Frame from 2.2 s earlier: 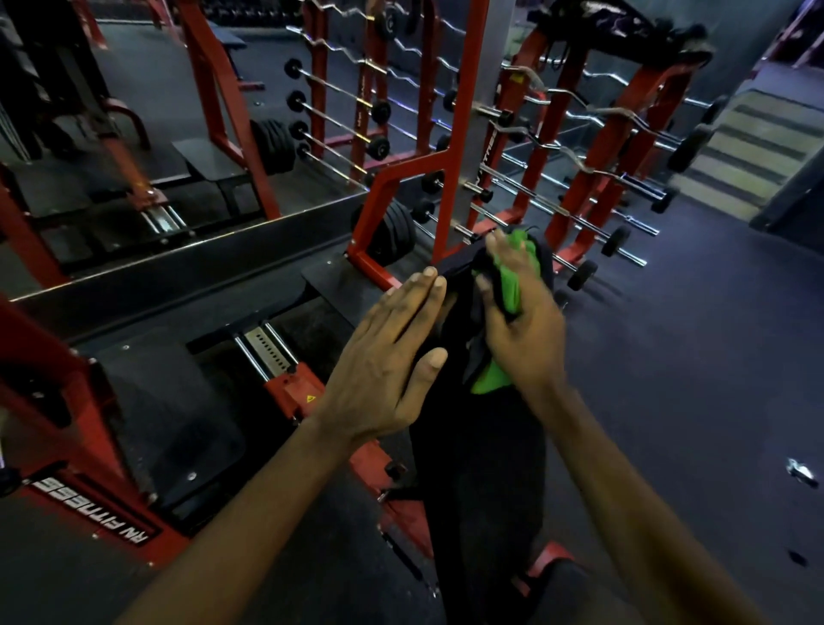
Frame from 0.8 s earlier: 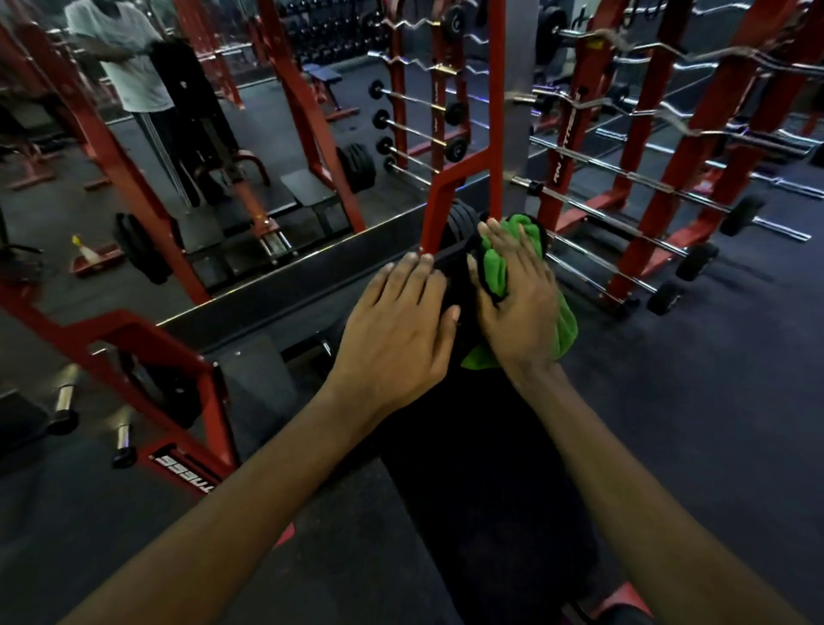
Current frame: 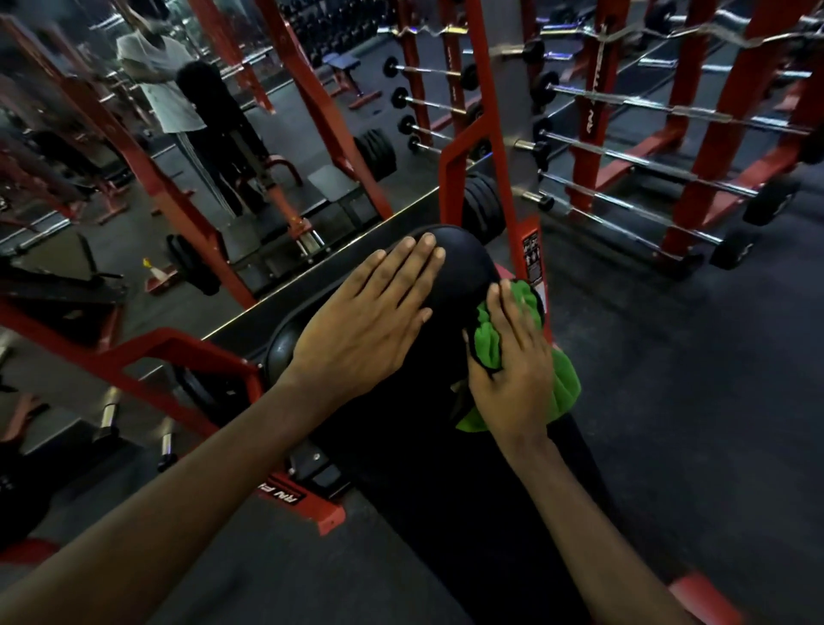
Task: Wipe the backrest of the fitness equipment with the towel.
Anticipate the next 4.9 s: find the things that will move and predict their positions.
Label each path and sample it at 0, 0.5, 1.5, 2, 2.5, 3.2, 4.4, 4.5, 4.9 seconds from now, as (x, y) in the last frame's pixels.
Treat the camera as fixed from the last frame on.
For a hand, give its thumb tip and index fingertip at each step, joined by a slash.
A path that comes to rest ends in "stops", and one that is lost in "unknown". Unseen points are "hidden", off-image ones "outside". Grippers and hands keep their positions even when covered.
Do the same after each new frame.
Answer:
green and gray towel: (514, 357) (518, 355) (557, 435) (568, 459) (578, 464) (591, 497) (614, 552) (612, 552) (600, 527)
left hand: (425, 306)/(431, 244) (442, 329)/(457, 267) (490, 363)/(522, 314) (491, 366)/(524, 319) (492, 367)/(524, 319) (491, 366)/(523, 321) (567, 467)/(597, 433) stops
right hand: (472, 342)/(500, 292) (469, 338)/(500, 288) (517, 402)/(546, 364) (539, 430)/(564, 400) (556, 426)/(576, 401) (580, 452)/(591, 435) (615, 510)/(626, 497) (616, 511)/(622, 500) (585, 488)/(604, 470)

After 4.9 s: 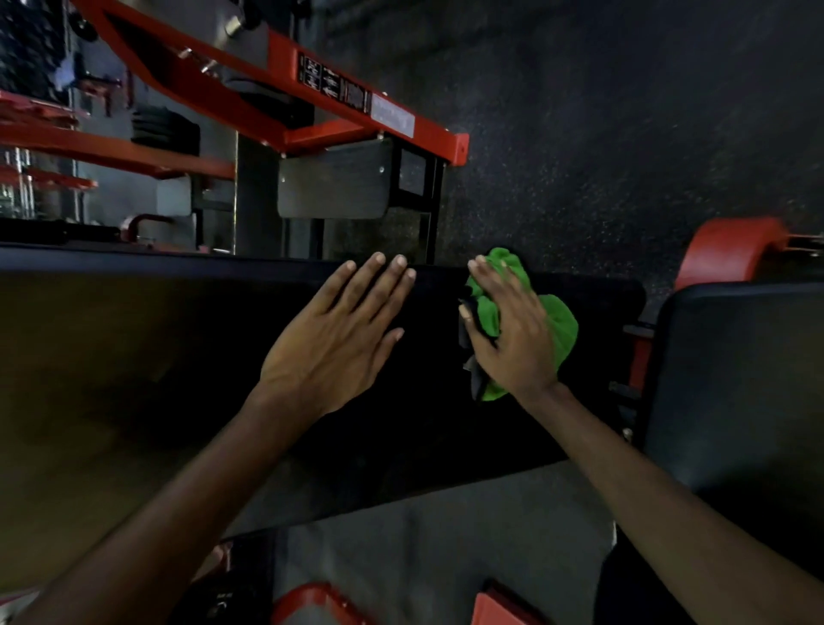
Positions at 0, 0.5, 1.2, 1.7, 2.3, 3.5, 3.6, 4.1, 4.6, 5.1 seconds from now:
green and gray towel: (512, 325) (556, 328) (584, 349) (581, 342) (589, 332) (485, 346) (472, 362) (387, 388) (229, 415) (246, 435)
left hand: (400, 326)/(402, 261) (494, 311)/(499, 260) (503, 314)/(507, 259) (503, 315)/(509, 260) (503, 314)/(509, 260) (322, 347)/(311, 280) (308, 357)/(294, 291) (150, 430)/(110, 358) (31, 497)/outside outside
right hand: (470, 304)/(480, 264) (519, 301)/(531, 271) (560, 314)/(581, 287) (557, 308)/(571, 283) (578, 291)/(592, 275) (470, 292)/(494, 262) (437, 311)/(460, 274) (342, 345)/(367, 294) (144, 394)/(140, 322) (159, 414)/(166, 340)

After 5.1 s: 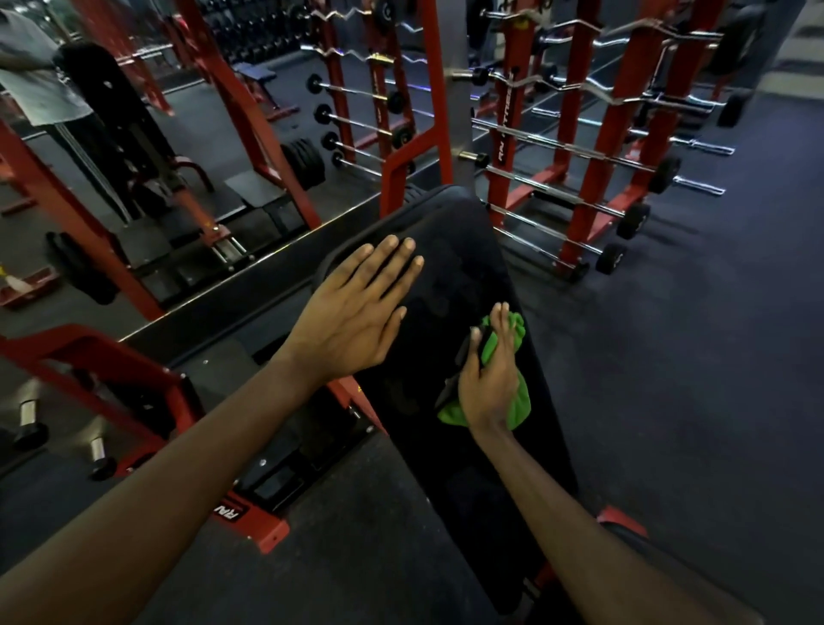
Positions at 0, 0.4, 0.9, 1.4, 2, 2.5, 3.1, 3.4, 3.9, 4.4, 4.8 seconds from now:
green and gray towel: (487, 374) (465, 326) (457, 287) (461, 282) (469, 305) (462, 296) (460, 338) (472, 275) (486, 306) (495, 340) (461, 324)
left hand: (401, 302)/(412, 248) (379, 295)/(379, 238) (379, 294)/(379, 239) (378, 296)/(380, 240) (378, 295)/(381, 239) (377, 296)/(379, 239) (376, 295)/(379, 242) stops
right hand: (477, 329)/(497, 305) (433, 298)/(455, 261) (425, 255)/(454, 222) (461, 279)/(512, 241) (468, 280)/(479, 263) (428, 327)/(429, 290) (437, 333)/(452, 288) (459, 248)/(486, 215) (474, 264)/(493, 236) (483, 314)/(497, 287) (419, 322)/(429, 278)

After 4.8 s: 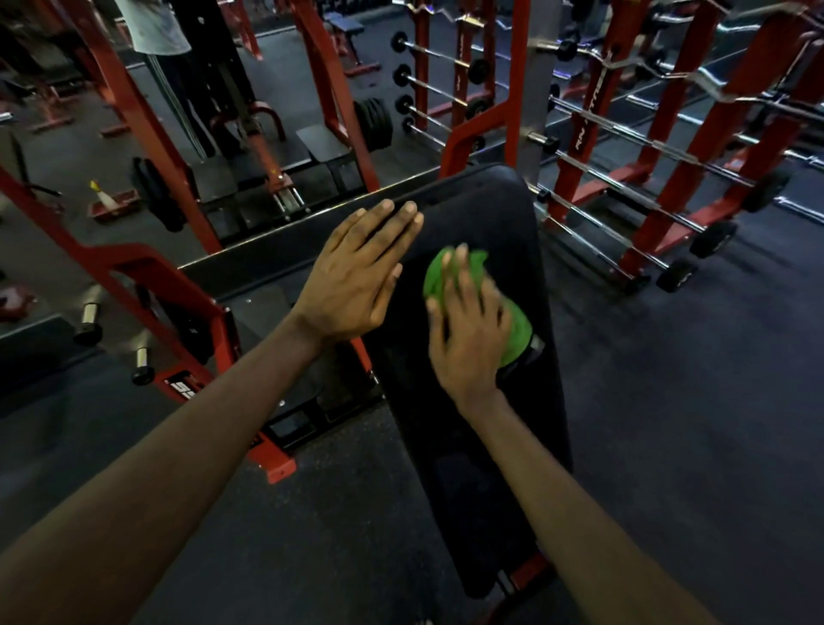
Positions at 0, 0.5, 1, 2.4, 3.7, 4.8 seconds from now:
green and gray towel: (478, 311) (443, 369) (440, 384) (503, 340) (553, 362) (499, 313)
left hand: (395, 260)/(409, 209) (394, 261)/(409, 210) (395, 263)/(410, 213) (422, 335)/(431, 288) (428, 332)/(429, 286) (420, 348)/(374, 297)
right hand: (435, 301)/(455, 257) (392, 381)/(389, 343) (393, 391)/(383, 355) (477, 311)/(502, 280) (533, 320)/(546, 293) (449, 310)/(444, 273)

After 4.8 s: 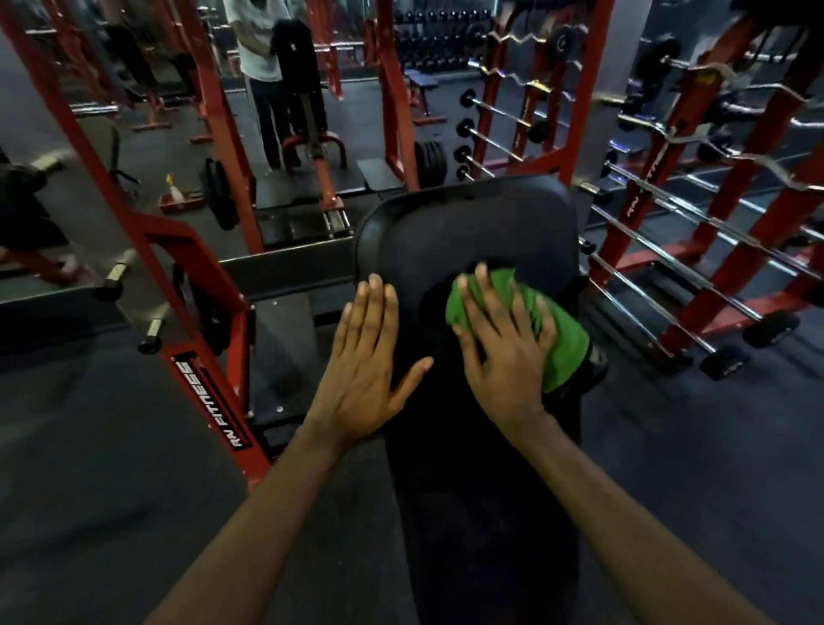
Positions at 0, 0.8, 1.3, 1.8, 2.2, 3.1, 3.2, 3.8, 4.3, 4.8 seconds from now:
green and gray towel: (521, 332) (480, 237) (515, 237) (558, 240) (478, 233) (471, 336) (487, 352) (520, 363) (531, 370) (565, 365)
left hand: (425, 356)/(386, 287) (425, 356)/(387, 285) (425, 356)/(388, 286) (423, 352)/(388, 285) (411, 351)/(383, 286) (380, 292)/(377, 240) (383, 292)/(378, 238) (395, 297)/(380, 239) (393, 296)/(377, 241) (391, 295)/(373, 241)
right hand: (465, 320)/(467, 278) (411, 215)/(416, 181) (443, 206)/(453, 171) (504, 199)/(515, 167) (413, 223)/(411, 184) (405, 360)/(396, 318) (425, 363)/(417, 322) (461, 347)/(483, 304) (479, 343)/(507, 307) (530, 332)/(560, 303)

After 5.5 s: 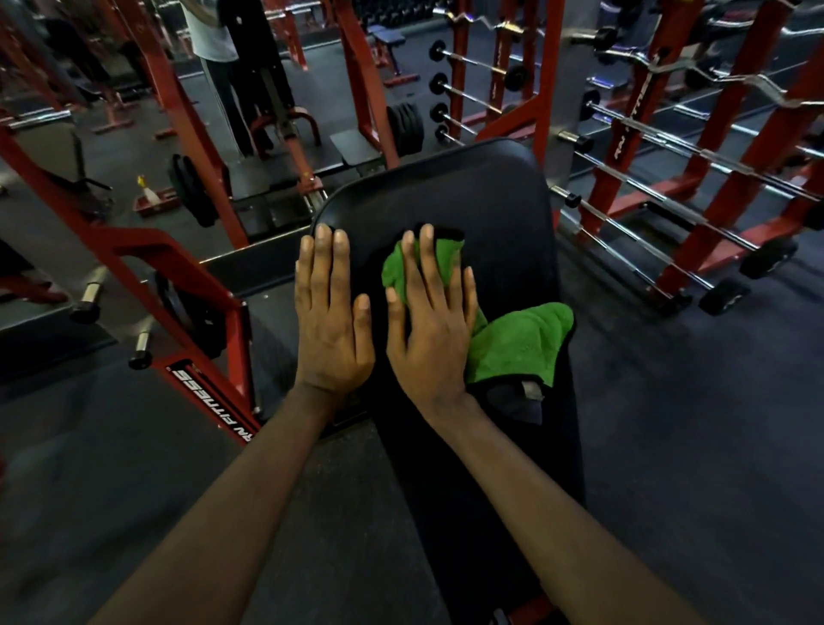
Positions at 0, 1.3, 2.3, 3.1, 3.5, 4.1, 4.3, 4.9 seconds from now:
green and gray towel: (479, 322) (495, 379) (483, 321) (514, 345) (490, 344) (470, 351) (439, 439) (458, 412)
right hand: (395, 296)/(408, 246) (481, 335)/(460, 300) (485, 335)/(508, 274) (521, 238)/(549, 225) (478, 276)/(491, 263) (439, 322)/(462, 277) (409, 423)/(403, 383) (432, 380)/(455, 340)

